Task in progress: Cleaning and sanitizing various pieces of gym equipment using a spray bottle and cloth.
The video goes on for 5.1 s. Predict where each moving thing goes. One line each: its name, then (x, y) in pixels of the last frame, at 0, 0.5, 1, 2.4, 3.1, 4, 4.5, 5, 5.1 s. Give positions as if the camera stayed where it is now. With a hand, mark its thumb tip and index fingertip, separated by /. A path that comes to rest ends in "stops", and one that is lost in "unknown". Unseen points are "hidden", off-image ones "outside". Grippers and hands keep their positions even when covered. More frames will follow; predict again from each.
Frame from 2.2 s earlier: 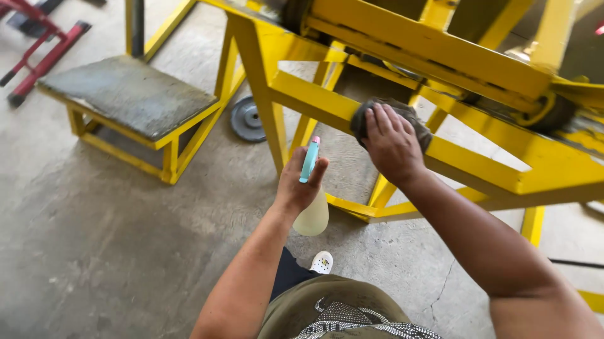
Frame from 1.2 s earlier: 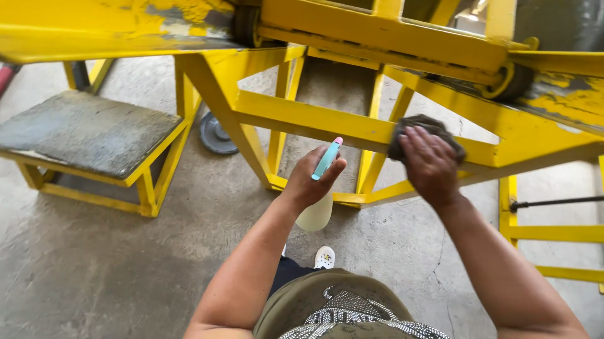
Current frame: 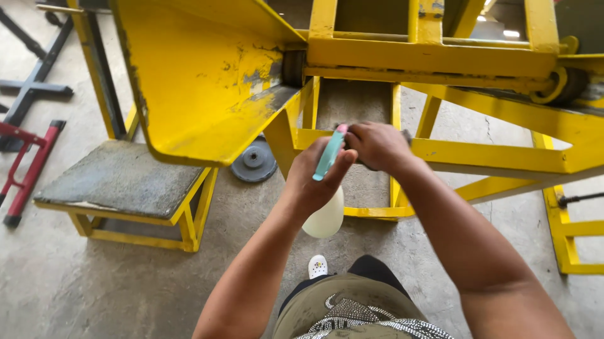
translucent spray bottle with teal trigger: (325, 196) (423, 86) (419, 41) (465, 73) (429, 72) (425, 73) (421, 66) (421, 52) (419, 50)
dark gray cleaning cloth: (401, 141) (487, 46) (397, 32) (510, 52) (476, 24) (473, 30) (468, 22) outside outside
left hand: (353, 156)/(341, 144) (477, 34)/(465, 22) outside (499, 42)/(492, 34) (459, 34)/(444, 35) (460, 28)/(442, 36) (457, 19)/(439, 27) (457, 4)/(438, 14) (454, 3)/(435, 13)
right hand: (345, 134)/(354, 138) (514, 28)/(493, 47) (375, 68)/(363, 43) (480, 71)/(513, 34) (454, 30)/(459, 8) (452, 38)/(449, 17) (448, 36)/(445, 16) outside outside

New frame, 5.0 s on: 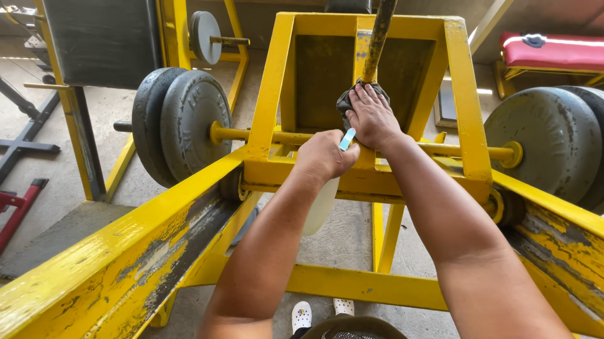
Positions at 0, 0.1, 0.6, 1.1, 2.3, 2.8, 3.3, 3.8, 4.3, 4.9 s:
translucent spray bottle with teal trigger: (325, 191) (322, 190) (286, 224) (251, 231) (271, 207) (268, 134) (245, 94) (261, 47) (268, 85) (325, 101)
dark gray cleaning cloth: (361, 105) (359, 103) (339, 174) (240, 135) (251, 123) (259, 98) (267, 76) (283, 24) (278, 106) (389, 117)
left hand: (357, 147)/(344, 149) (353, 147)/(340, 148) (299, 173)/(290, 174) (241, 178)/(235, 179) (269, 154)/(256, 156) (266, 87)/(260, 88) (246, 73)/(244, 69) (263, 51)/(256, 50) (276, 53)/(268, 51) (345, 72)/(336, 73)
right hand: (347, 113)/(352, 90) (348, 117)/(354, 93) (337, 162)/(333, 158) (241, 167)/(226, 143) (268, 159)/(247, 144) (267, 124)/(261, 121) (268, 100)/(254, 89) (272, 40)/(273, 26) (272, 136)/(254, 135) (404, 92)/(394, 95)

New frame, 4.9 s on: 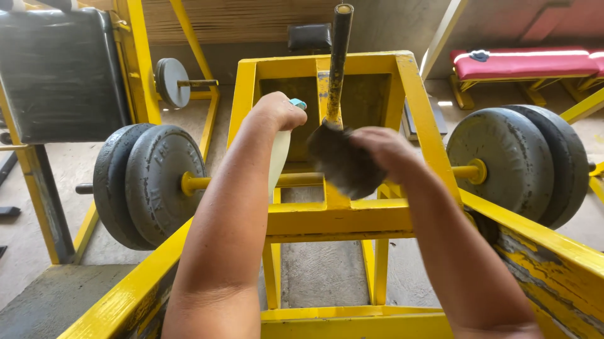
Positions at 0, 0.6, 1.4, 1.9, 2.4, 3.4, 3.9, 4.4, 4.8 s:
translucent spray bottle with teal trigger: (281, 149) (294, 144) (294, 140) (340, 175) (386, 210) (384, 146) (379, 157) (384, 193) (343, 231)
dark gray cleaning cloth: (345, 160) (324, 100) (329, 112) (458, 128) (435, 160) (406, 80) (405, 93) (420, 174) (404, 221)
left hand: (296, 120)/(289, 120) (304, 123)/(305, 123) (303, 108)/(302, 106) (368, 151)/(369, 145) (425, 197)/(414, 189) (409, 109)/(402, 106) (402, 119)/(396, 119) (421, 152)/(414, 148) (388, 195)/(378, 185)
right hand: (355, 136)/(348, 138) (334, 122)/(328, 113) (347, 129)/(336, 126) (472, 149)/(472, 129) (426, 188)/(434, 166) (394, 99)/(401, 77) (397, 117)/(404, 93) (408, 196)/(418, 173) (373, 243)/(380, 221)

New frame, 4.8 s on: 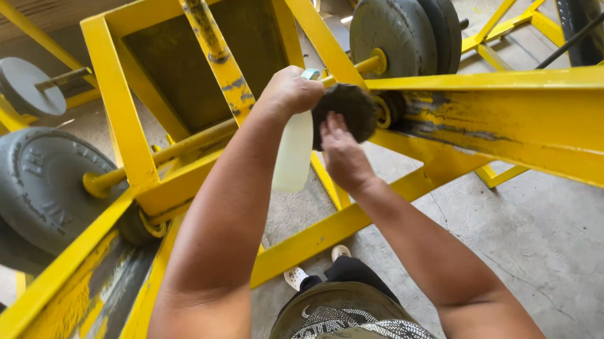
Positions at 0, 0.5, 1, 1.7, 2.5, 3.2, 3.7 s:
translucent spray bottle with teal trigger: (296, 141) (270, 214) (277, 201) (279, 106) (275, 111) (279, 112) (278, 102)
dark gray cleaning cloth: (345, 114) (325, 130) (323, 92) (311, 85) (306, 96) (296, 76) (295, 61)
left hand: (320, 89)/(310, 88) (280, 149)/(279, 130) (289, 137)/(288, 128) (296, 73)/(288, 76) (287, 76)/(282, 81) (290, 70)/(286, 77) (284, 61)/(282, 67)
right hand: (327, 145)/(326, 123) (331, 128)/(325, 123) (328, 87)/(328, 77) (308, 101)/(310, 82) (307, 97)/(304, 96) (297, 73)/(296, 68) (294, 61)/(291, 52)

